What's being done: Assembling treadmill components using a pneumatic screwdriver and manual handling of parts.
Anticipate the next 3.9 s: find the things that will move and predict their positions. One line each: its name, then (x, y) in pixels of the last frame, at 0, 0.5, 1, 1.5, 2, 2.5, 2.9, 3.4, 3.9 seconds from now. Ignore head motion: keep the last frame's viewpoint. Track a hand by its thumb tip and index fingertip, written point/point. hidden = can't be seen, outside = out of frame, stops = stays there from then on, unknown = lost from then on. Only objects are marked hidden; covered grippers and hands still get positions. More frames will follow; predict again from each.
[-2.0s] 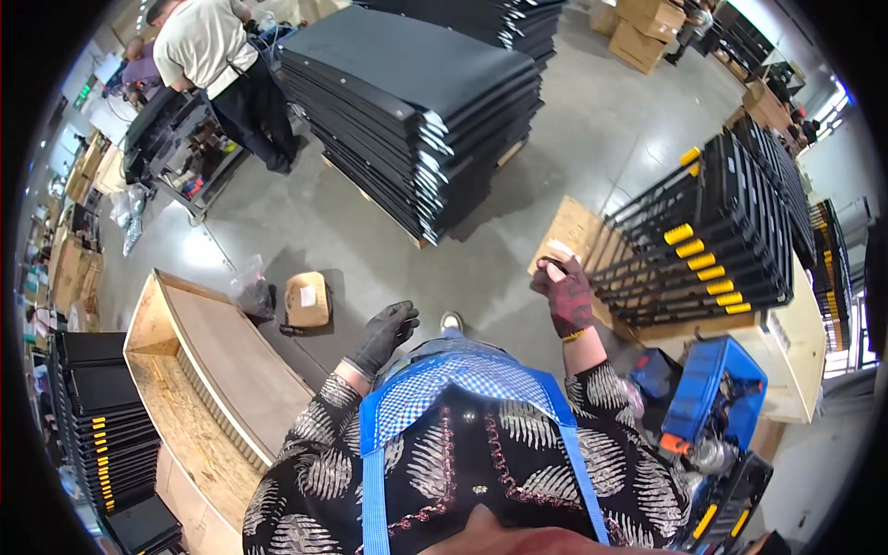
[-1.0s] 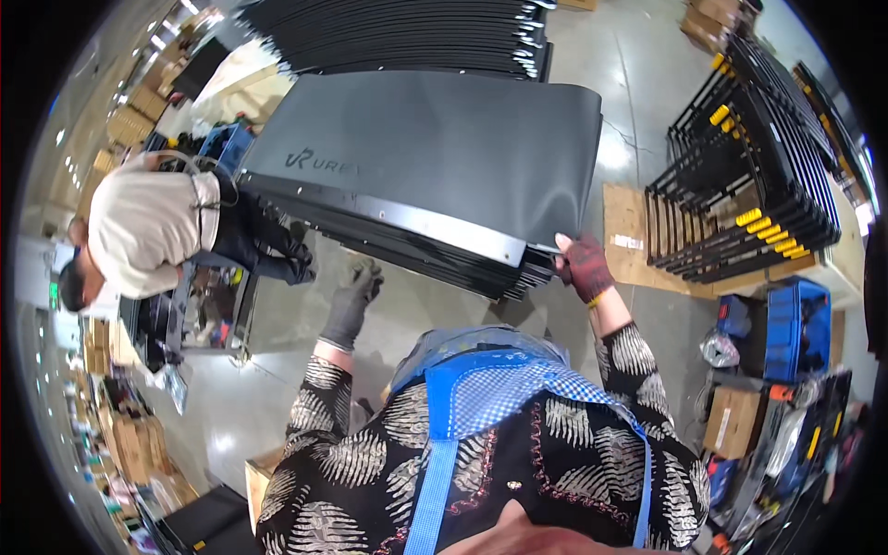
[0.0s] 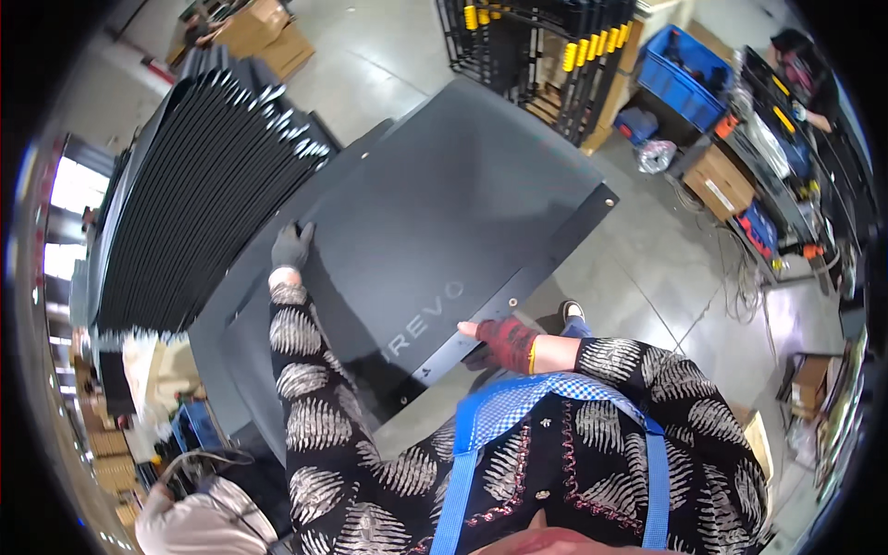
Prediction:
black UREVO treadmill deck with belt: (416, 250) (432, 239) (571, 166) (808, 115) hidden (836, 128) (832, 128) (827, 135) (823, 139)
left hand: (304, 229)/(286, 226) (280, 257)/(276, 261) (365, 176)/(331, 187) (658, 26)/(651, 6) (776, 135)/(771, 129) (815, 169)/(813, 178) (829, 191)/(825, 200) (833, 191)/(826, 206) (829, 202)/(822, 213)
right hand: (459, 323)/(457, 339) (485, 311)/(476, 323) (600, 259)/(580, 276) (780, 195)/(776, 195) unknown

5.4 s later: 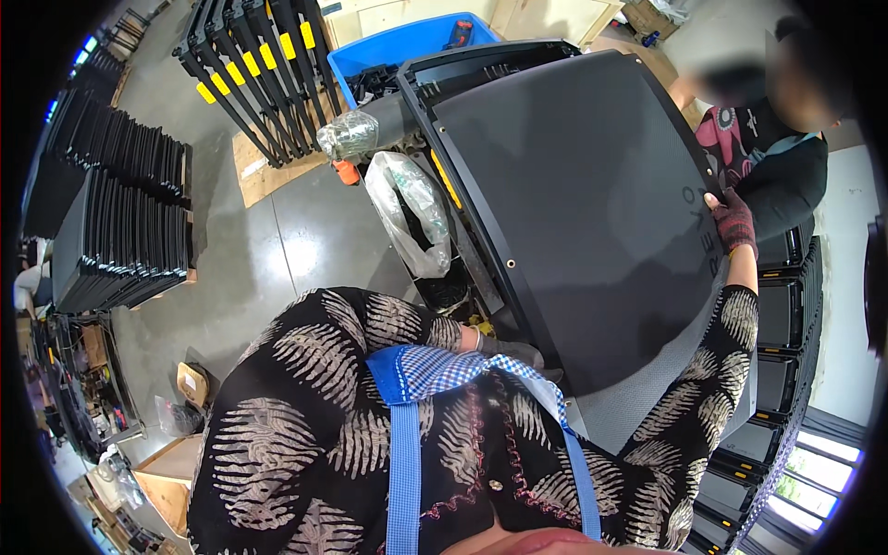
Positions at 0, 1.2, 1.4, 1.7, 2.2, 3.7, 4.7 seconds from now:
orange pneumatic screwdriver: (481, 399) (481, 399) (481, 399) (481, 399) (483, 413) (460, 450) (564, 478)
left hand: (548, 372)/(521, 377) (435, 235)/(432, 233) (433, 238)/(430, 236) (431, 234)/(429, 233) (433, 219)/(435, 226) (451, 293)/(445, 291) (495, 298)/(495, 305)
right hand: (705, 194)/(724, 187) (536, 387)/(553, 379) (500, 396)/(511, 392) (461, 393)/(468, 390) (481, 406)/(480, 406) (459, 448)/(467, 445) (547, 507)/(607, 498)

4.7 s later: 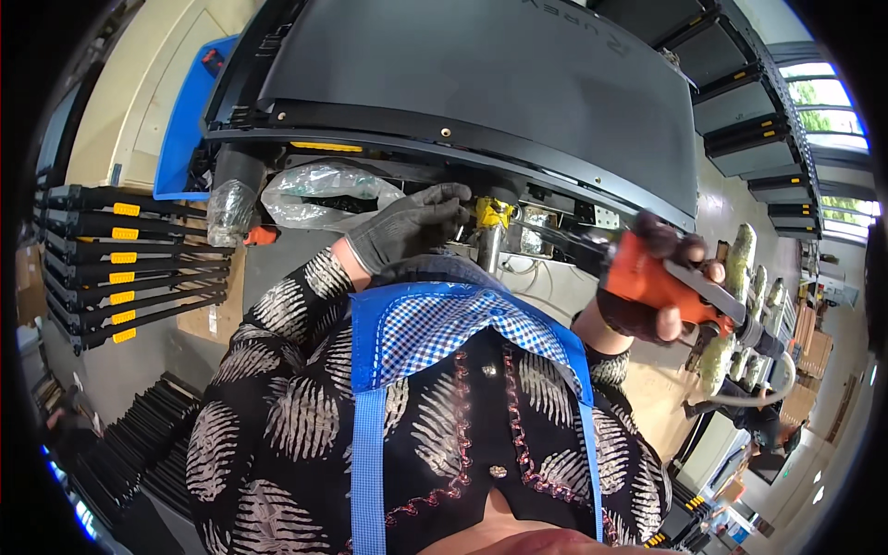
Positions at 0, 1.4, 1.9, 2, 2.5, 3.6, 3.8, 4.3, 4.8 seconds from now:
orange pneumatic screwdriver: (663, 284) (491, 76) (477, 35) (482, 33) (476, 67) (489, 96) stops
metal socket wrench: hidden hidden hidden hidden hidden hidden (445, 215) (369, 243) (402, 237)
small dark bolt: (459, 232) (450, 135) (443, 134) (435, 134) hidden hidden hidden hidden hidden
left hand: (458, 199)/(463, 202) (429, 136)/(444, 127) (425, 149)/(440, 136) (416, 156)/(432, 144) (382, 182)/(394, 174) (447, 222)/(448, 213) (440, 219)/(434, 212) (382, 211)/(373, 185) (419, 213)/(431, 211)
right hand: (674, 324)/(713, 272) (466, 99)/(490, 40) (466, 48)/(469, 14) (467, 39)/(474, 9) (450, 76)/(461, 41) (488, 261)/(489, 252) (461, 246)/(458, 240) (478, 228)/(471, 223) (498, 239)/(497, 232)

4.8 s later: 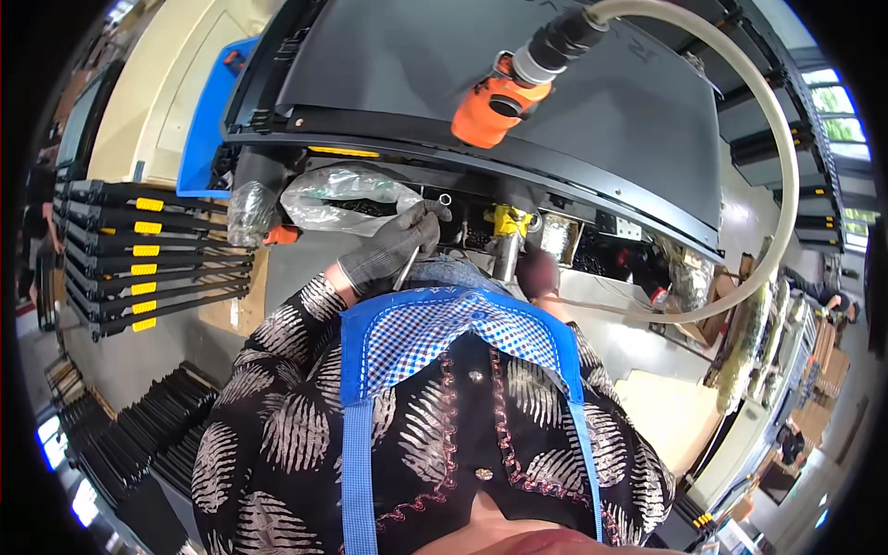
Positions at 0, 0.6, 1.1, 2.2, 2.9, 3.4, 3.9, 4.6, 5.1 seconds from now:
orange pneumatic screwdriver: (499, 103) (499, 103) (499, 103) (499, 103) (518, 104) (506, 94) (505, 90) (635, 284) (645, 402)
metal socket wrench: (420, 243) (494, 225) (480, 215) hidden (460, 206) (461, 190) (462, 174) hidden hidden
left hand: (438, 220)/(451, 218) (485, 222)/(481, 217) (471, 216)/(463, 196) (456, 161)/(462, 179) (477, 162)/(479, 154) (477, 161)/(479, 158) (448, 174)/(454, 165) (468, 220)/(461, 221) (474, 214)/(481, 216)
right hand: (522, 247)/(521, 240) (525, 241)/(515, 233) (499, 236)/(495, 234) (464, 190)/(468, 158) (478, 111)/(500, 68) (474, 100)/(496, 63) (477, 93)/(497, 59) (620, 292)/(661, 263) (638, 405)/(670, 391)

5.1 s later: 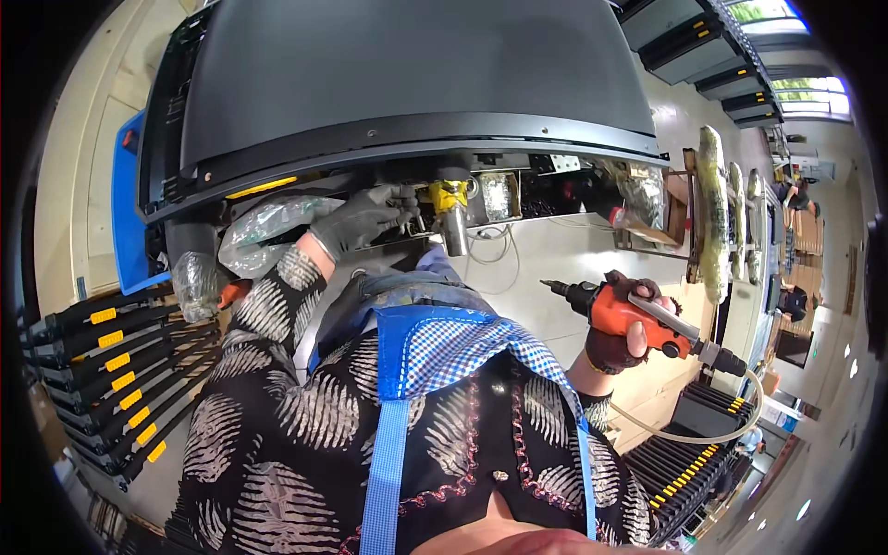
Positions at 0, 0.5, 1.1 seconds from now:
orange pneumatic screwdriver: (641, 319) (672, 249) (708, 231)
small dark bolt: hidden (523, 220) (592, 198)
left hand: (405, 201)/(412, 200) (516, 211)/(518, 211) (600, 186)/(589, 186)
right hand: (636, 325)/(661, 301) (668, 268)/(686, 230) (703, 246)/(718, 218)

